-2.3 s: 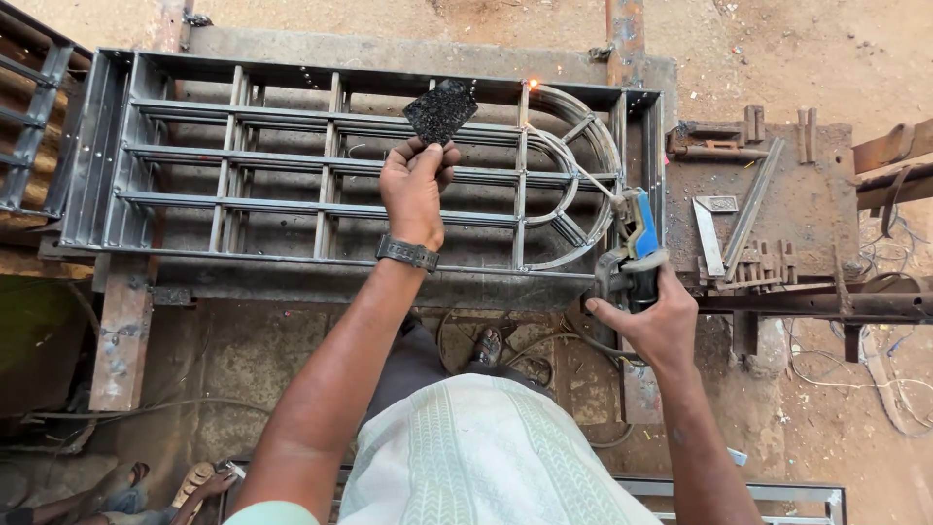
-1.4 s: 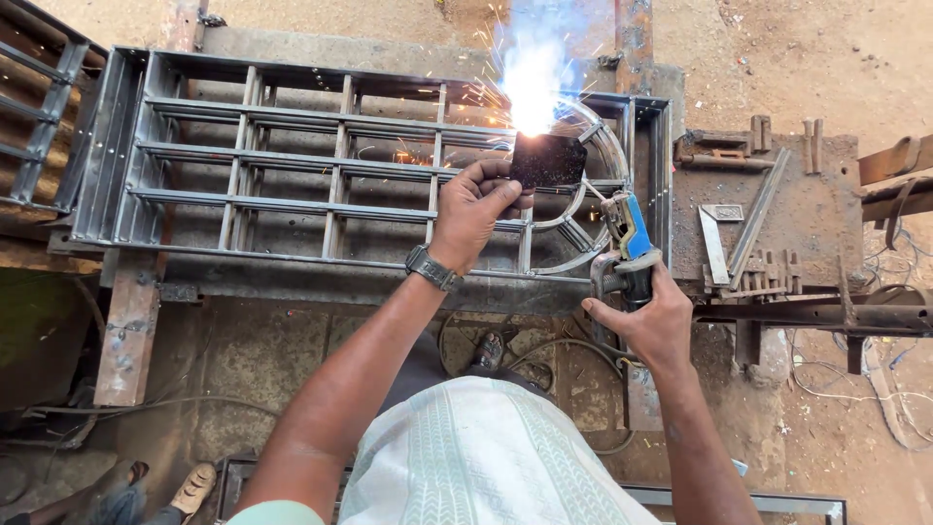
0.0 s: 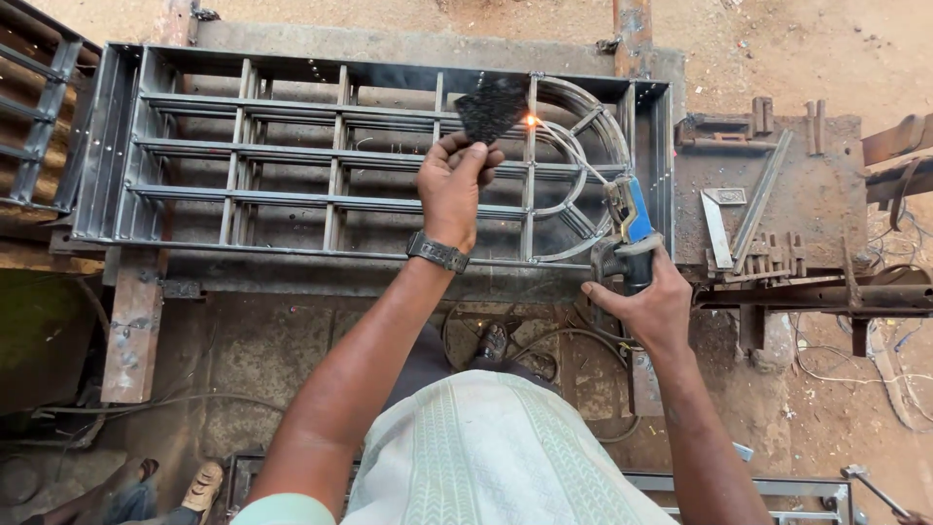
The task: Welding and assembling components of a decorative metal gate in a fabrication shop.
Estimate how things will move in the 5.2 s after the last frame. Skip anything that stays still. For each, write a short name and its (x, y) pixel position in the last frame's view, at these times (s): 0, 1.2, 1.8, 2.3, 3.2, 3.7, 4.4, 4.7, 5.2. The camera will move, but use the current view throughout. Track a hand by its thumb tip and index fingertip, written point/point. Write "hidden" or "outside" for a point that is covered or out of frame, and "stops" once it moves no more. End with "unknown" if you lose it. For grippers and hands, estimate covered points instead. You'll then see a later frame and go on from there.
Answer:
dark welding glass: (491, 108) (555, 148) (554, 147) (486, 125) (486, 131) (485, 140) (527, 192) stops
blue electrode holder with rod and cable: (631, 225) (624, 224) (632, 224) (686, 216) (658, 251) (602, 275) (577, 281) stops
left hand: (479, 146)/(471, 138) (524, 175)/(524, 162) (524, 172)/(525, 160) (476, 157)/(470, 149) (472, 160)/(467, 152) (465, 168)/(462, 159) (484, 208)/(489, 193) (494, 216)/(501, 202) (490, 213)/(497, 199)
right hand: (587, 284)/(629, 244) (581, 283)/(627, 237) (585, 282)/(627, 241) (623, 267)/(669, 243) (604, 308)/(647, 272) (545, 328)/(600, 292) (517, 326)/(576, 298) (517, 327)/(576, 299) (521, 327)/(585, 302)

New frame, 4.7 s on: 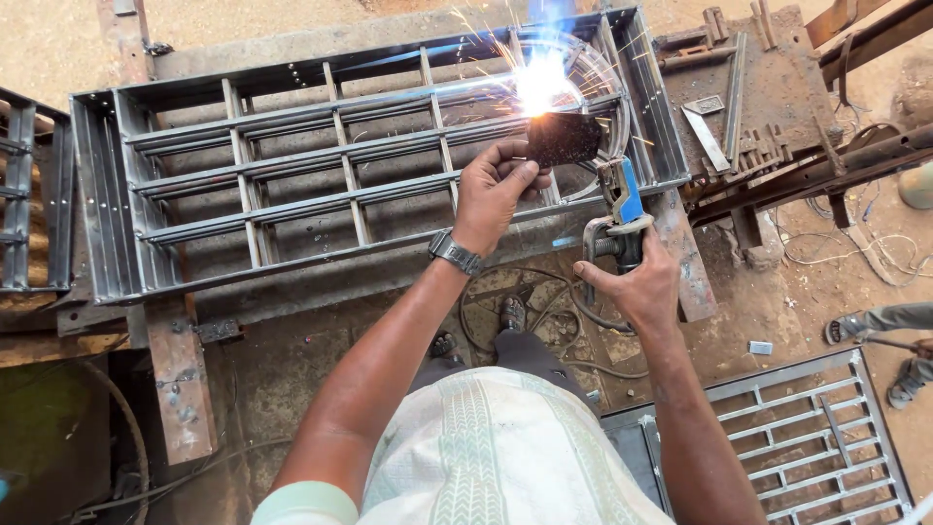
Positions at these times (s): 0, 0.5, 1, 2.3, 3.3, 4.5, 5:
dark welding glass: (564, 139) (559, 137) (556, 136) (528, 121) (546, 136) (482, 123) (628, 134)
blue electrode holder with rod and cable: (624, 206) (626, 204) (632, 202) (628, 197) (620, 200) (684, 189) (687, 183)
left hand: (531, 165)/(532, 150) (526, 163)/(527, 149) (525, 163)/(526, 148) (499, 151)/(496, 137) (516, 164)/(517, 148) (474, 150)/(467, 144) (582, 161)/(582, 144)
right hand: (578, 266)/(625, 224) (580, 267)/(631, 226) (587, 264)/(631, 228) (582, 257)/(621, 224) (577, 259)/(616, 223) (623, 242)/(667, 220) (628, 232)/(673, 208)

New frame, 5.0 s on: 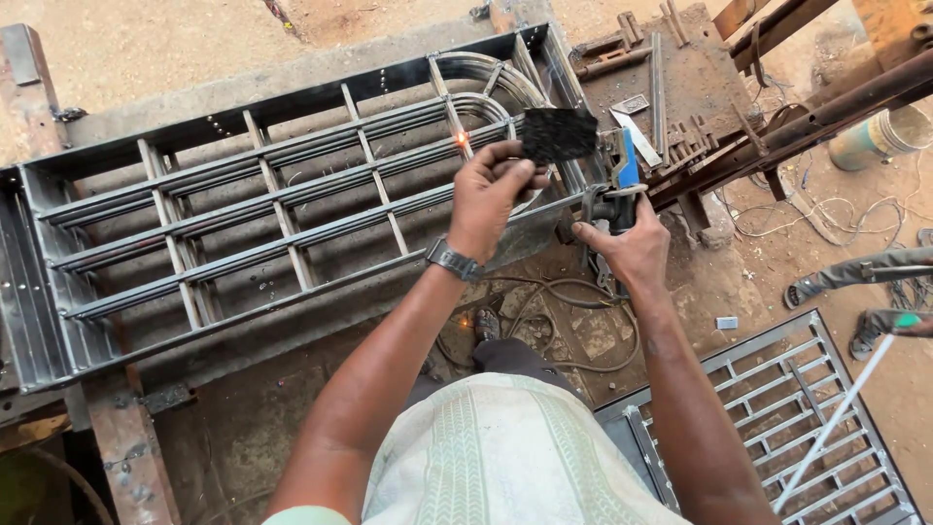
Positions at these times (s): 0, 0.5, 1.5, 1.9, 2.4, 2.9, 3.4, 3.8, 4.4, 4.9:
dark welding glass: (558, 134) (561, 142) (557, 137) (556, 133) (439, 124) (415, 161) (497, 203) stops
blue electrode holder with rod and cable: (622, 174) (617, 174) (619, 162) (623, 157) (613, 194) (580, 247) (567, 252) stops
left hand: (520, 164)/(518, 148) (529, 168)/(529, 154) (526, 162)/(524, 149) (524, 159)/(524, 147) (431, 160)/(424, 149) (407, 194)/(398, 186) (468, 228)/(468, 216) stops
right hand: (575, 226)/(614, 199) (571, 227)/(612, 198) (576, 220)/(619, 189) (578, 217)/(619, 187) (572, 256)/(608, 229) (545, 312)/(581, 272) (533, 317)/(567, 276) stops

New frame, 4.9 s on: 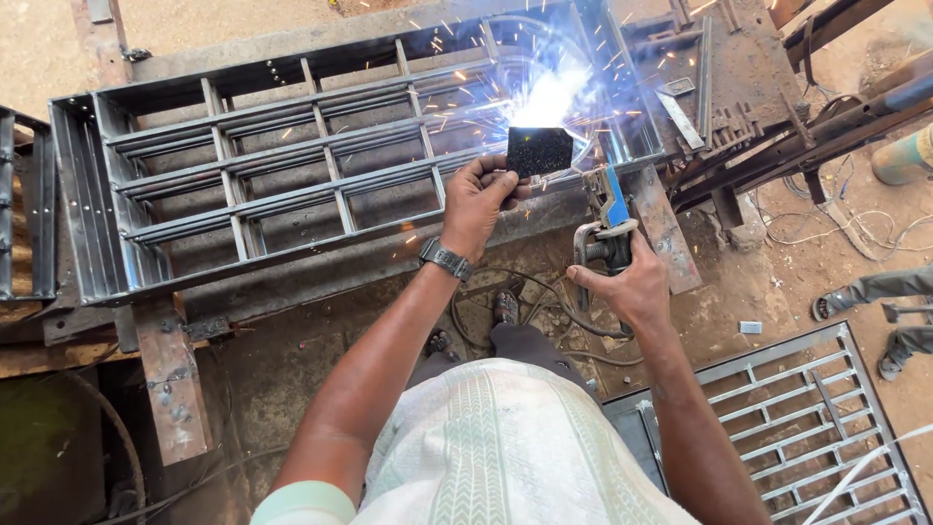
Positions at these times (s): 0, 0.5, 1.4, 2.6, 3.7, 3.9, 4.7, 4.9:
dark welding glass: (539, 150) (471, 119) (536, 150) (520, 146) (567, 197) (560, 197) (555, 210) (554, 209)
blue electrode holder with rod and cable: (612, 211) (614, 207) (607, 208) (650, 188) (635, 235) (630, 237) (622, 244) (622, 244)
left hand: (511, 174)/(511, 163) (459, 149)/(453, 144) (508, 175)/(507, 165) (498, 175)/(494, 164) (535, 219)/(535, 206) (529, 220)/(527, 205) (525, 230)/(525, 218) (524, 229)/(524, 218)
right hand: (572, 271)/(606, 237) (572, 266)/(609, 226) (566, 267)/(601, 233) (599, 253)/(639, 221) (594, 303)/(633, 262) (590, 305)/(625, 265) (581, 312)/(621, 270) (584, 311)/(623, 268)

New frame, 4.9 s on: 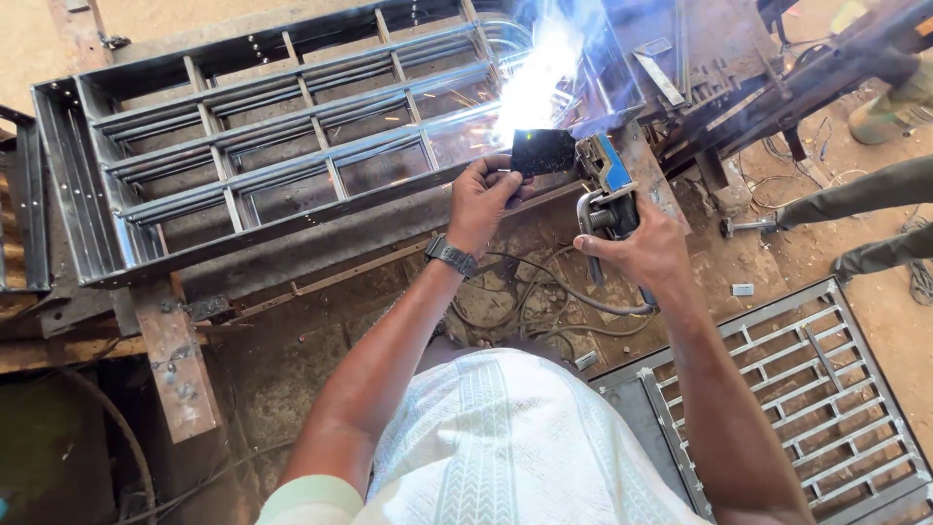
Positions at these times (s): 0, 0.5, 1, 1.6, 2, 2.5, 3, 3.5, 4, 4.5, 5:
dark welding glass: (542, 152) (544, 153) (547, 151) (552, 151) (461, 123) (493, 129) (564, 154) (543, 146) (505, 130) (559, 155) (555, 155)
left hand: (515, 174)/(514, 164) (520, 178)/(516, 167) (522, 176)/(519, 165) (526, 175)/(521, 162) (456, 154)/(447, 147) (481, 163)/(473, 153) (536, 181)/(533, 168) (518, 176)/(514, 162) (488, 164)/(481, 155) (530, 184)/(527, 170) (526, 183)/(524, 170)
right hand: (580, 246)/(614, 203) (575, 241)/(618, 193) (580, 235)/(614, 189) (583, 232)/(626, 182) (585, 230)/(629, 186) (577, 232)/(639, 178) (581, 235)/(617, 189) (583, 231)/(616, 188) (575, 235)/(620, 183) (574, 237)/(614, 187) (572, 237)/(605, 189)

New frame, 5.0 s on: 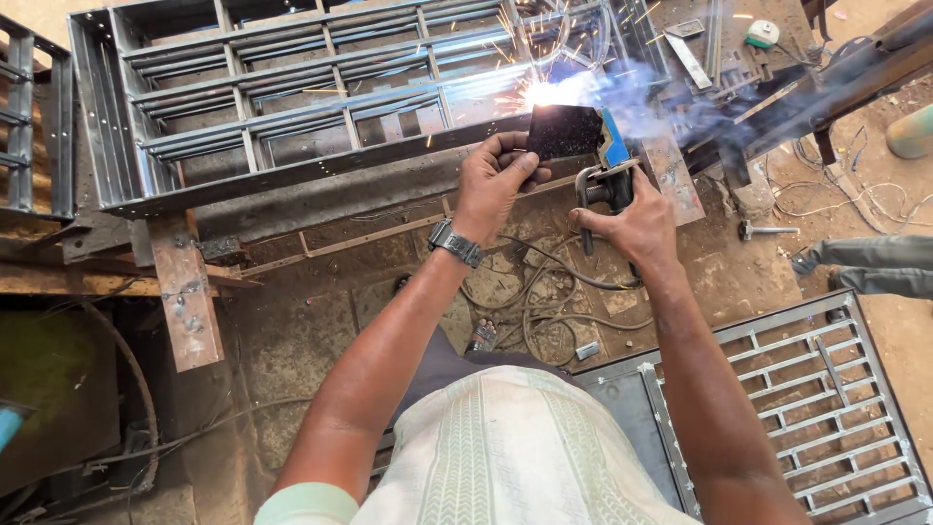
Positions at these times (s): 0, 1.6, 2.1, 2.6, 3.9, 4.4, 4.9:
dark welding glass: (564, 130) (142, 187) (95, 171) outside outside stops
blue electrode holder with rod and cable: (612, 150) hidden outside outside outside outside outside
left hand: (532, 156)/(532, 143) (162, 214)/(156, 211) (127, 191)/(123, 196) (132, 10)/(125, 8) outside stops
right hand: (574, 217)/(615, 173) outside outside (343, 5)/outside (334, 5)/outside (339, 11)/outside (339, 12)/outside

